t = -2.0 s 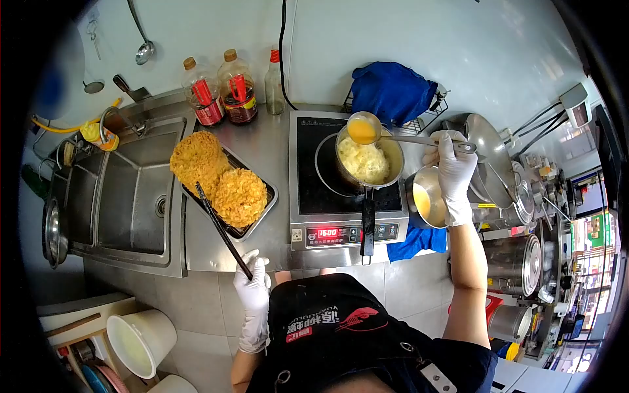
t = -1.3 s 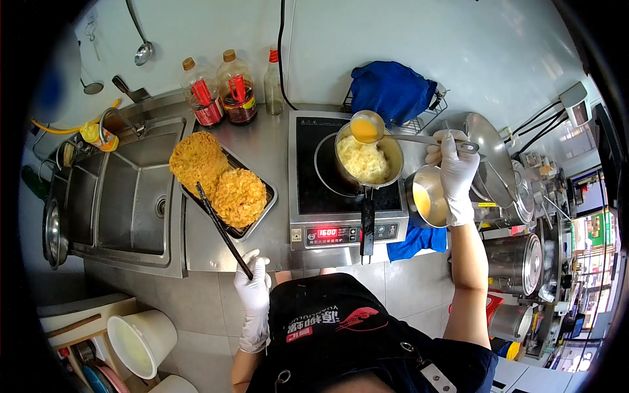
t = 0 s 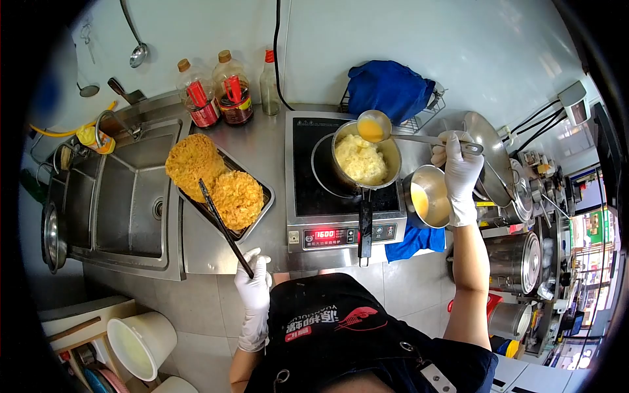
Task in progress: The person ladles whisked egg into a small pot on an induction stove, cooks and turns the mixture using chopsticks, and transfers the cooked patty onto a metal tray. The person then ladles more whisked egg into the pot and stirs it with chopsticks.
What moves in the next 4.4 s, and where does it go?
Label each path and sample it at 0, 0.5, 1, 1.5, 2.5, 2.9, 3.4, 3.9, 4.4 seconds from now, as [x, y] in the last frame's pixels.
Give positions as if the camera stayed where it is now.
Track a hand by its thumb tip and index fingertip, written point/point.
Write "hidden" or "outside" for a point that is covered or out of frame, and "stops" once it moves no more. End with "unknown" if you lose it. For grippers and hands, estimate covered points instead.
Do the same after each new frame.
steel ladle: hidden [406, 136] [410, 136] [419, 139] [418, 135] [417, 132] [416, 130] [421, 135] [428, 141]

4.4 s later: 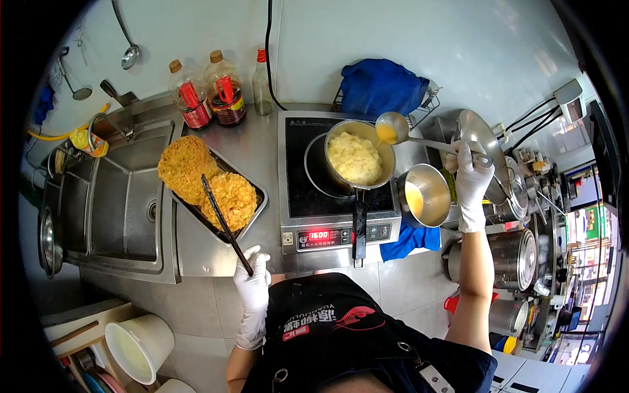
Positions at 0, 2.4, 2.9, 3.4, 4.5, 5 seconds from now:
right hand: [462, 144]/[454, 146] [458, 146]/[452, 147] [453, 143]/[447, 143] [455, 149]/[451, 149] [452, 155]/[450, 154] [453, 162]/[451, 161]

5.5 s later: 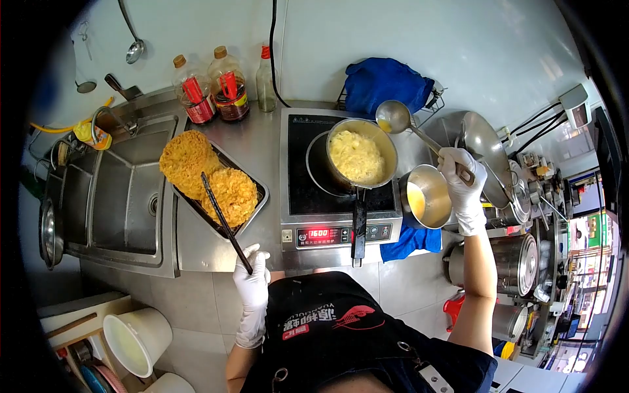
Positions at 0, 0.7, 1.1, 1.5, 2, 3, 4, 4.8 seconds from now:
steel ladle: [420, 135] [426, 144] [423, 146] [421, 141] [434, 139] [444, 198] [459, 195] [413, 144]
pair of long dark chopsticks: [228, 230] [232, 225] [231, 226] [231, 227] [238, 224] [270, 243] [290, 240] [242, 251]
left hand: [260, 253]/[256, 247] [263, 250]/[260, 244] [263, 251]/[260, 244] [263, 252]/[260, 245] [271, 252]/[268, 245] [295, 251]/[291, 244] [315, 248]/[311, 240] [270, 257]/[266, 250]
right hand: [443, 159]/[445, 155] [445, 178]/[447, 170] [442, 182]/[442, 176] [437, 188]/[436, 178] [444, 200]/[446, 184] [456, 210]/[456, 209] [490, 201]/[482, 202] [438, 165]/[433, 163]

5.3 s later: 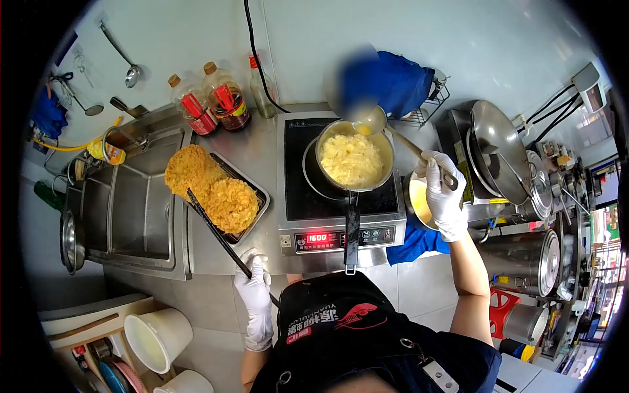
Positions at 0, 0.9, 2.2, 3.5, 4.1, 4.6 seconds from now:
steel ladle: [397, 136] [396, 128] [396, 131] [380, 162] [437, 203] [428, 200]
pair of long dark chopsticks: [230, 251] [230, 250] [232, 249] [247, 250] [285, 246] [367, 252]
left hand: [256, 258]/[254, 251] [257, 258]/[255, 253] [259, 257]/[256, 251] [273, 258]/[271, 251] [302, 247]/[313, 241] [361, 226]/[383, 219]
right hand: [428, 160]/[425, 159] [421, 157]/[421, 153] [416, 170]/[416, 160] [422, 211]/[420, 200] [462, 218]/[460, 217] [459, 258]/[456, 255]

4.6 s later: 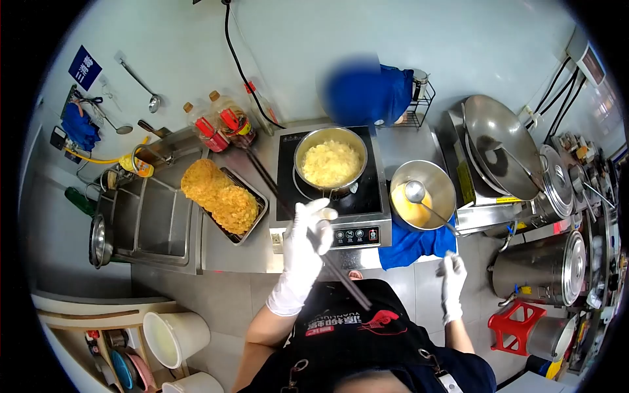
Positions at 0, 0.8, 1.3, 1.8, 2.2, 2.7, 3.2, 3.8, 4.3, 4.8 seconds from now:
pair of long dark chopsticks: [307, 231] [410, 193] [371, 171] [372, 165] [379, 166] [377, 164] [371, 165] [369, 166] [375, 165] [379, 158]
left hand: [296, 206]/[324, 203] [330, 223]/[345, 219] [249, 230]/[261, 229] [256, 219]/[267, 219] stops
right hand: [448, 257]/[445, 255] [443, 212]/[433, 202] [401, 171]/[394, 171] [401, 163]/[393, 163] [407, 166]/[400, 164] [408, 163]/[398, 163] [396, 161]/[390, 163] [394, 160]/[388, 162] [397, 155]/[389, 159] [402, 140]/[395, 148]

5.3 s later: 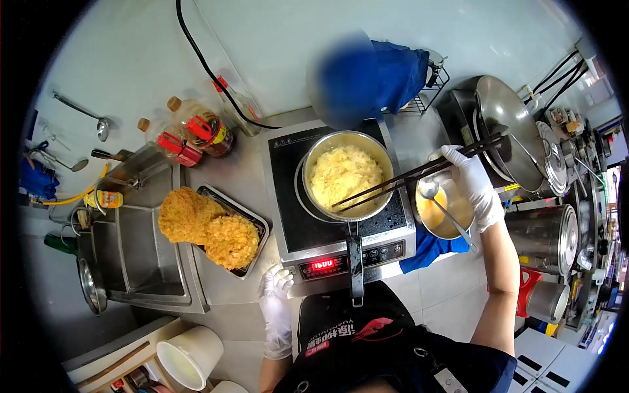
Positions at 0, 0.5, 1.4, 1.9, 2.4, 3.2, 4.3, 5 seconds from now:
pair of long dark chopsticks: [423, 170] [418, 155] [452, 144] [454, 137] [447, 138] [411, 191] [424, 240] [415, 220]
right hand: [446, 147]/[439, 154] [437, 123]/[432, 133] [480, 108]/[470, 124] [483, 99]/[473, 114] [468, 103]/[459, 117] [447, 184]/[437, 181] [436, 253]/[434, 242] [428, 220]/[421, 213]

